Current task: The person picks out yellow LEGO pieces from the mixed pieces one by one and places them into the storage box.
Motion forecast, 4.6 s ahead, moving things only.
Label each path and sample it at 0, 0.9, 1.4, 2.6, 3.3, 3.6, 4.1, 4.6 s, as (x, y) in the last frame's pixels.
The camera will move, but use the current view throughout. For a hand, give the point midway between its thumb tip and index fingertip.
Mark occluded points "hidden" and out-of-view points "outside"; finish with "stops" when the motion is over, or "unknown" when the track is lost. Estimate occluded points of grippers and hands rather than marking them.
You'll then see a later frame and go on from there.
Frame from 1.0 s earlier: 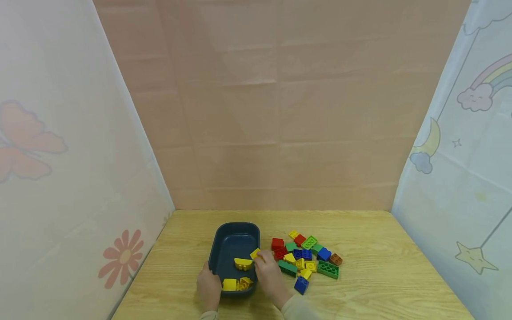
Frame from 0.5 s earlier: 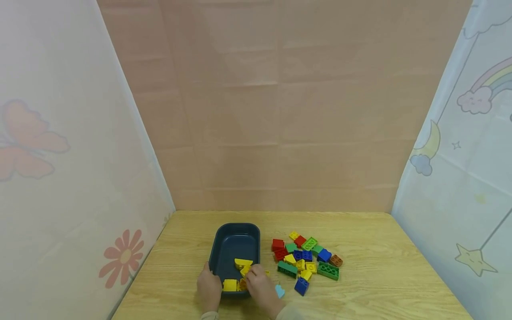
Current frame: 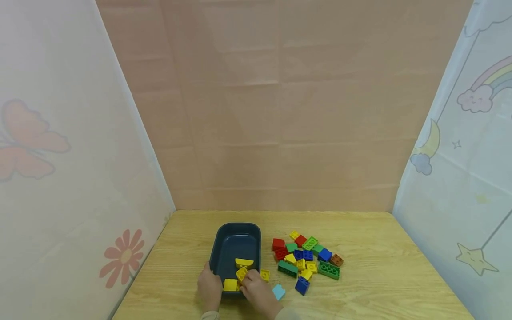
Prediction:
square yellow brick: (306, 275) (306, 275) (306, 275) hidden (304, 269) (304, 268) (298, 263) (279, 261)
right hand: (243, 291) (248, 287) (282, 271) (307, 278) (308, 276) (308, 273) (301, 267) (281, 265)

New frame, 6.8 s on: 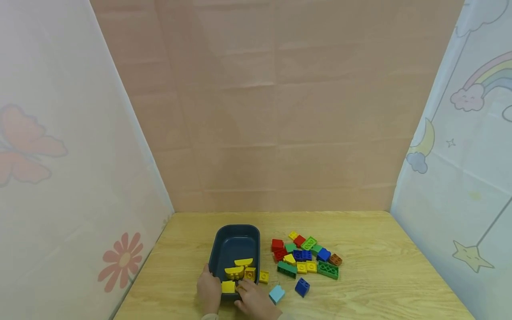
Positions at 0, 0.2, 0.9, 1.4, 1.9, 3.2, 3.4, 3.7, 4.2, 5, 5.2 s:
square yellow brick: (264, 277) (264, 277) (264, 277) (264, 277) (264, 277) (264, 282) (264, 281) (263, 269) (254, 267) hidden hidden
right hand: (239, 303) (239, 303) (251, 287) (273, 274) (267, 284) (270, 294) (269, 291) (266, 280) (256, 280) (246, 295) (245, 296)

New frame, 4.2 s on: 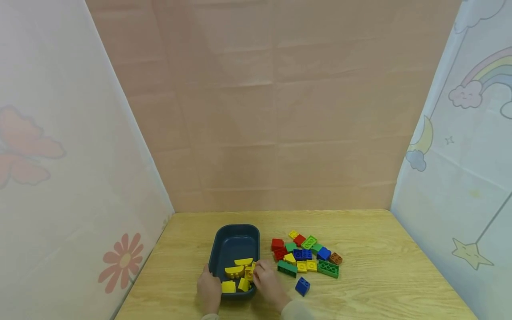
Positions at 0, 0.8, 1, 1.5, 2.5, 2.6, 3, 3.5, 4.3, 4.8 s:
square yellow brick: (254, 267) hidden hidden hidden (250, 286) stops
right hand: (256, 279) (246, 294) (245, 295) (247, 292) (286, 263) (291, 263) (302, 268) (309, 273) (313, 274) (312, 269)

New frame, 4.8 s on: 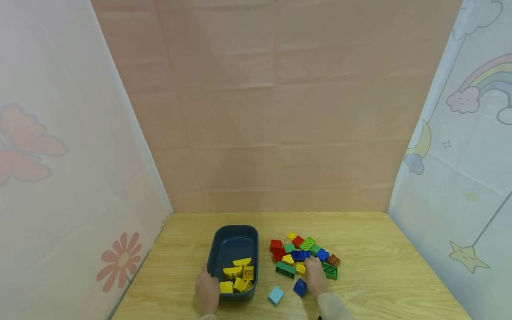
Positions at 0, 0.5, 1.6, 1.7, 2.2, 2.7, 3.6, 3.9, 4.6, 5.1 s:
square yellow brick: hidden (285, 247) (249, 272) (248, 276) stops
right hand: (310, 270) (288, 258) (254, 288) (251, 291) (248, 296) (248, 297) (281, 270) (294, 273) stops

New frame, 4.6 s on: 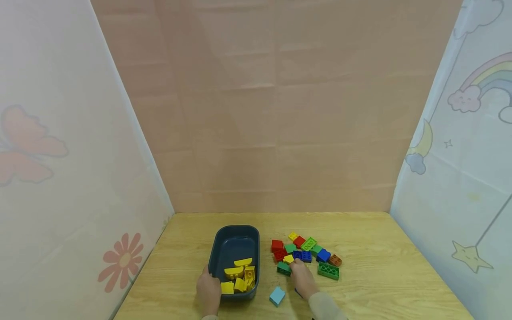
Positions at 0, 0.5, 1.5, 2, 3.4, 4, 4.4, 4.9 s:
small yellow brick: (289, 259) (289, 259) (289, 259) (290, 260) (261, 256) (244, 280) stops
right hand: (294, 278) (295, 275) (297, 268) (296, 268) (267, 267) (250, 289) (252, 289) (277, 268)

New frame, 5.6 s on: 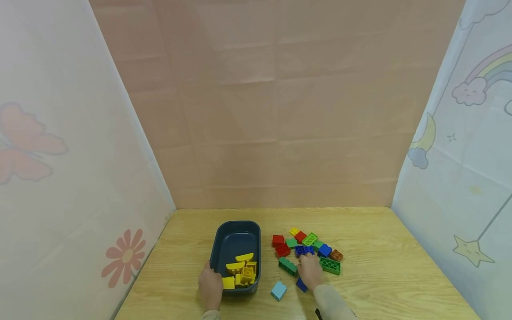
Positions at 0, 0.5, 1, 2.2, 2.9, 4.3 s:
square yellow brick: (303, 263) (302, 262) (302, 258) (250, 268) (249, 277) (250, 280)
right hand: (303, 268) (304, 271) (304, 264) (252, 282) (249, 290) (285, 251)

